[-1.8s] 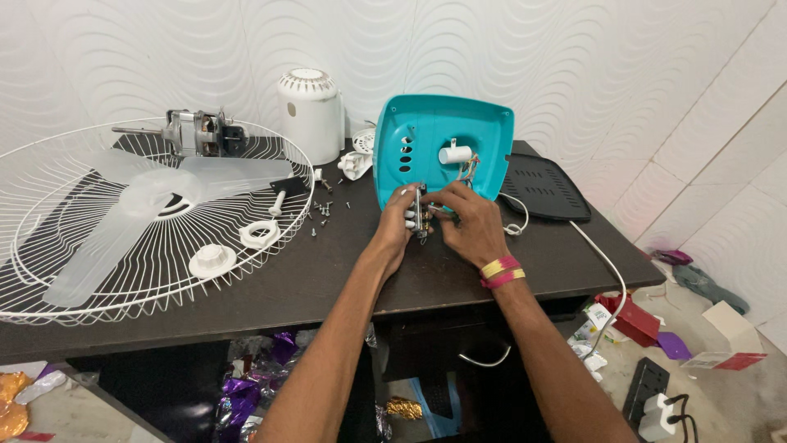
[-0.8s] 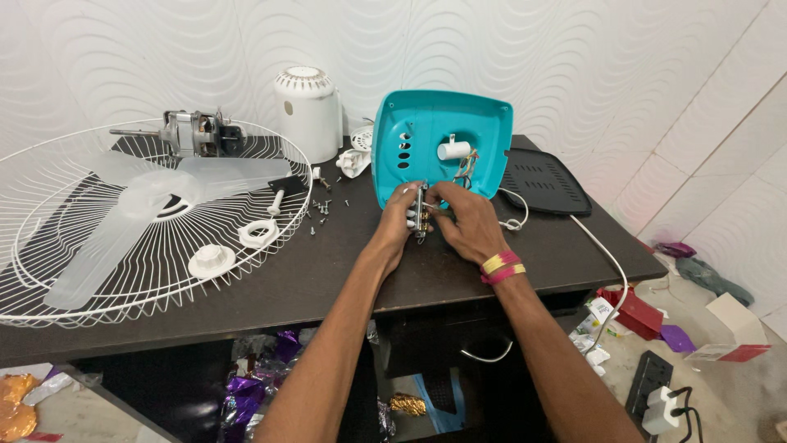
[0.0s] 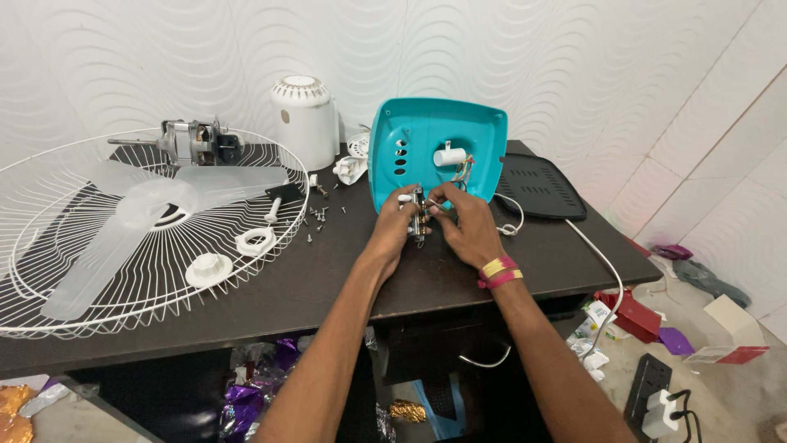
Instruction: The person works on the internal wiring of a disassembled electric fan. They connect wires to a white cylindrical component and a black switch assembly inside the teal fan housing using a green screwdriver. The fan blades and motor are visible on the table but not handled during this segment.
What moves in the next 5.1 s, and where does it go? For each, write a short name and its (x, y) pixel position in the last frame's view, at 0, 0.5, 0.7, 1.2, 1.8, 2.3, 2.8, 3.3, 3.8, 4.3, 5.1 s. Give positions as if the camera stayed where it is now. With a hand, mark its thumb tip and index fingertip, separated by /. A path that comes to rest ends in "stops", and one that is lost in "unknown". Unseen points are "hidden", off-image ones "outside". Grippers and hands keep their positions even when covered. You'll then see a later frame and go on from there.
green screwdriver: (446, 207) (451, 209) (454, 209) (459, 205) (459, 208) (455, 206) (454, 208) (466, 206) (458, 211) stops
left hand: (417, 203)/(419, 187) (421, 209)/(420, 188) (420, 210)/(418, 189) (420, 208)/(413, 189) (422, 213)/(412, 193) (434, 214)/(412, 187) (422, 207)/(421, 186) (411, 197)/(420, 190) (416, 200)/(426, 193) (419, 201)/(428, 196) (422, 202)/(428, 197)
right hand: (434, 209)/(434, 198) (432, 208)/(437, 197) (432, 209)/(440, 196) (433, 208)/(441, 195) (432, 208)/(440, 192) (436, 207)/(443, 195) (433, 213)/(440, 196) (443, 210)/(445, 210) (428, 213)/(429, 214) (434, 215)/(438, 215) (430, 216)/(434, 220)

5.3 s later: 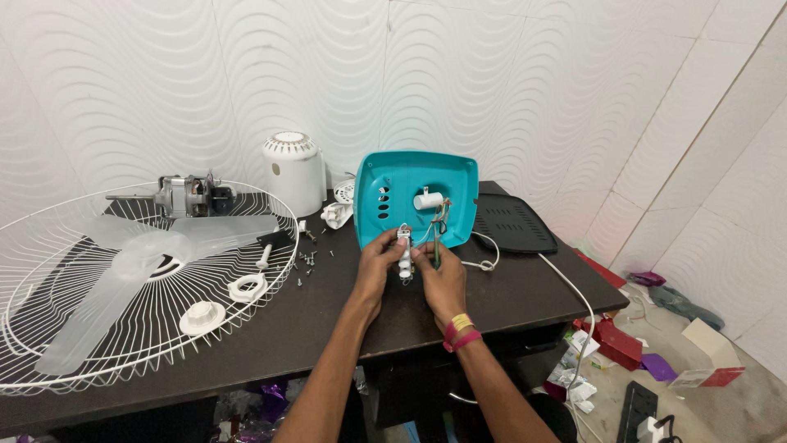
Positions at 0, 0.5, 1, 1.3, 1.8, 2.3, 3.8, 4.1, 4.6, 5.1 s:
black switch assembly with white buttons: (405, 255) (411, 258) (408, 257) (410, 259) (401, 259) (393, 264) (391, 206) (389, 207) (382, 209) (380, 214)
green screwdriver: (437, 249) (438, 250) (439, 247) (438, 248) (441, 247) (431, 250) (418, 204) (417, 206) (415, 210) (416, 227)
left hand: (404, 238)/(411, 234) (403, 238)/(414, 237) (399, 235)/(409, 241) (408, 241)/(412, 243) (399, 235)/(403, 245) (385, 233)/(388, 241) (384, 240)/(356, 223) (392, 235)/(349, 211) (384, 223)/(364, 201) (379, 228)/(366, 209)
right hand: (414, 251)/(417, 256) (418, 255)/(420, 257) (418, 254)/(419, 258) (420, 255)/(418, 258) (426, 246)/(420, 247) (415, 261)/(420, 243) (398, 205)/(401, 197) (397, 207)/(400, 199) (391, 211)/(397, 198) (402, 215)/(407, 209)

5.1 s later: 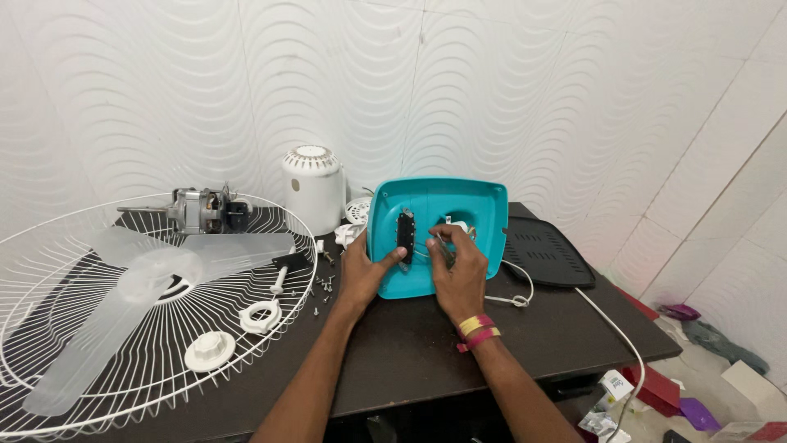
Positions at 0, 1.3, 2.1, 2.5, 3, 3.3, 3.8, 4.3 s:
black switch assembly with white buttons: (406, 236) (410, 236) (417, 230) (418, 234) (419, 235) (419, 236) stops
green screwdriver: (444, 251) (461, 314) (417, 326) stops
left hand: (405, 252)/(390, 231) (408, 250)/(390, 238) (415, 260)/(405, 245) (420, 263)/(404, 254) (420, 262)/(397, 252) (420, 264)/(396, 255) (419, 266)/(397, 260) (424, 268)/(391, 251)
right hand: (430, 240)/(435, 232) (462, 310)/(464, 299) (339, 272)/(326, 267) (342, 287)/(339, 284) (337, 285)/(341, 283) (337, 284)/(337, 281) (349, 276)/(336, 271) (337, 278)/(333, 265)

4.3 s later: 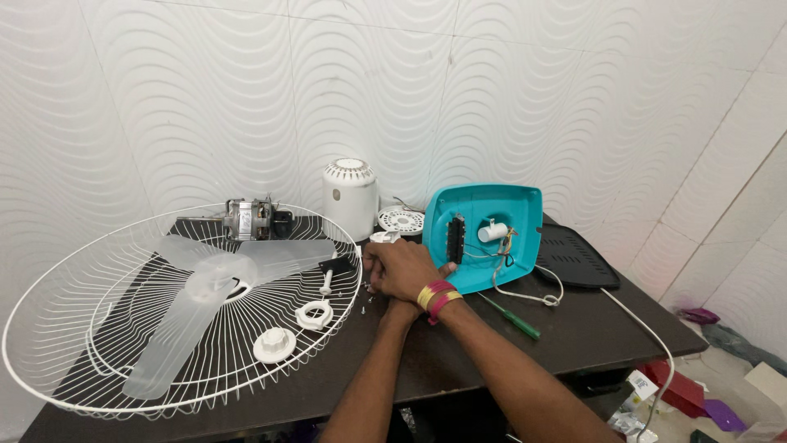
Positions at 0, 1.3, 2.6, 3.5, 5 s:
left hand: (457, 271)/(422, 254) (445, 264)/(421, 236) stops
right hand: (376, 278)/(372, 266) (443, 253)/(441, 252) (461, 223)/(463, 215) (460, 215)/(458, 209) (459, 215)/(463, 208)

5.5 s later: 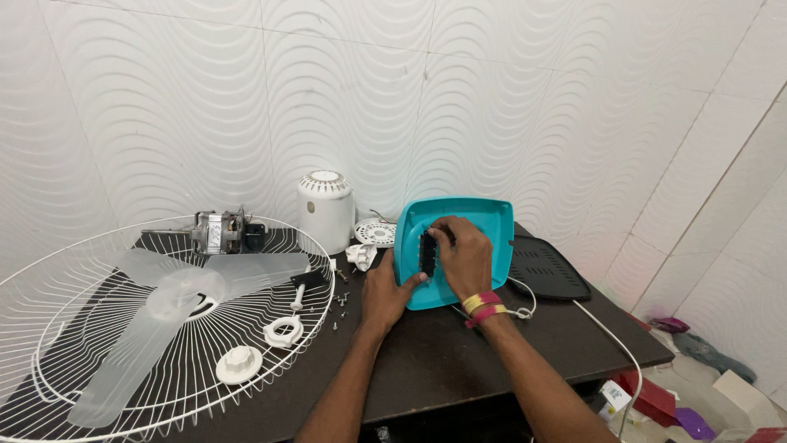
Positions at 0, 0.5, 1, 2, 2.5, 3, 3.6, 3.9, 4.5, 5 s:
green screwdriver: (459, 313) (459, 313) (459, 313) (459, 313) (459, 313) (459, 313) (459, 313) (459, 313) (459, 313) (492, 316)
right hand: (434, 229)/(437, 226) (428, 225)/(438, 227) (422, 222)/(436, 236) (420, 226)/(438, 230) (425, 226)/(438, 234) (426, 227)/(439, 236) (426, 227)/(442, 239) (427, 228)/(438, 232) (457, 275)/(471, 281) (496, 316)/(500, 313)

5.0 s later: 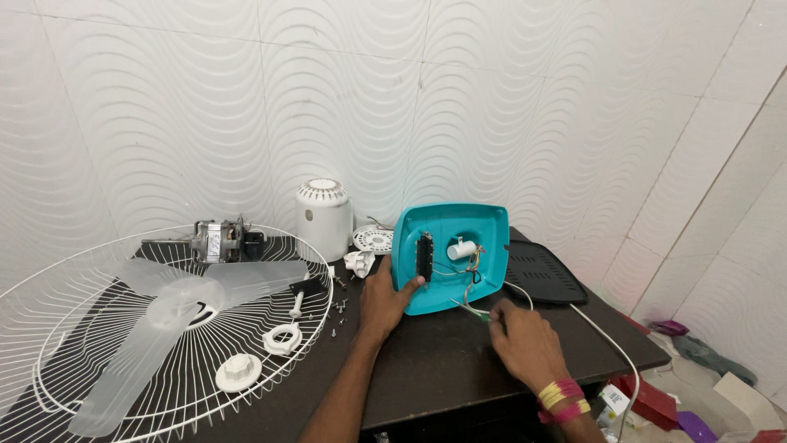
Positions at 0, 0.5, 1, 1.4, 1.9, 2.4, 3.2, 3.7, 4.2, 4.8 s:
green screwdriver: (484, 317) (461, 249) (459, 245) (457, 243) (454, 244) (444, 242) (442, 242) (440, 245) (458, 267) (445, 297)
left hand: (423, 278)/(398, 257) (424, 282)/(399, 257) (423, 282)/(397, 258) (423, 281)/(399, 255) (422, 281)/(398, 255) (423, 283)/(397, 261) (419, 288)/(397, 272) (416, 287)/(394, 272) (422, 289)/(398, 264) (421, 281)/(395, 262)
right hand: (493, 320)/(496, 316) (464, 249)/(469, 249) (460, 245)/(466, 243) (449, 242)/(464, 235) (448, 248)/(462, 243) (445, 240)/(464, 253) (439, 243)/(461, 263) (441, 242)/(451, 261) (450, 272)/(449, 269) (433, 297)/(443, 283)

